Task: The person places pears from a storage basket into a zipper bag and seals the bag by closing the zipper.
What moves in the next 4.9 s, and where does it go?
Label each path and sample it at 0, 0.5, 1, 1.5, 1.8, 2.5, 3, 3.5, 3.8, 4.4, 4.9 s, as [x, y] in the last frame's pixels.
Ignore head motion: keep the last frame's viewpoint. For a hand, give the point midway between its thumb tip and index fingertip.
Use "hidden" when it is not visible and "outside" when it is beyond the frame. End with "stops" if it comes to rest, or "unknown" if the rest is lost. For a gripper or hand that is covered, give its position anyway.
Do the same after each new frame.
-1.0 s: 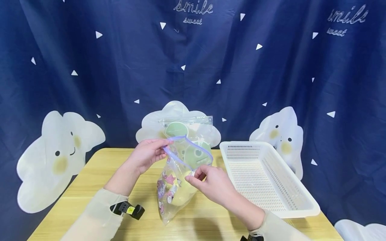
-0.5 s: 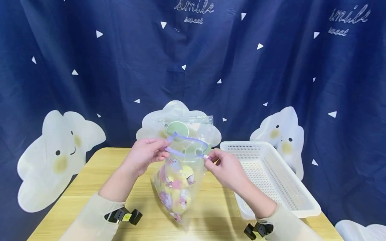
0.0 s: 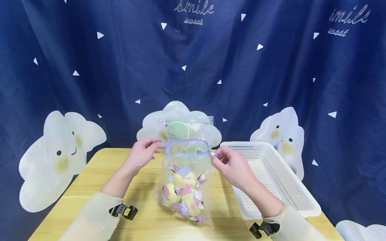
clear cartoon-print bag with purple zipper, containing pears: [185, 182] [185, 183] [195, 175] [195, 176] [195, 179] stops
left hand: [161, 144] [166, 147] [158, 156] [159, 161] [154, 163] [153, 159] [167, 148] [226, 149] [231, 153] [224, 154] [203, 153]
right hand: [213, 160] [213, 165] [231, 156] [229, 162] [232, 164] [232, 159] [231, 157] stops

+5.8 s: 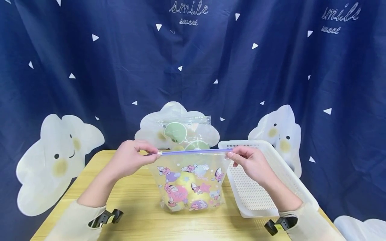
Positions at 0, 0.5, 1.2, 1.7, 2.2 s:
clear cartoon-print bag with purple zipper, containing pears: [190, 181] [190, 181] [192, 169] [190, 155] [190, 155]
left hand: [156, 157] [147, 159] [152, 155] [159, 139] [162, 139]
right hand: [227, 157] [227, 157] [227, 145] [219, 134] [215, 134]

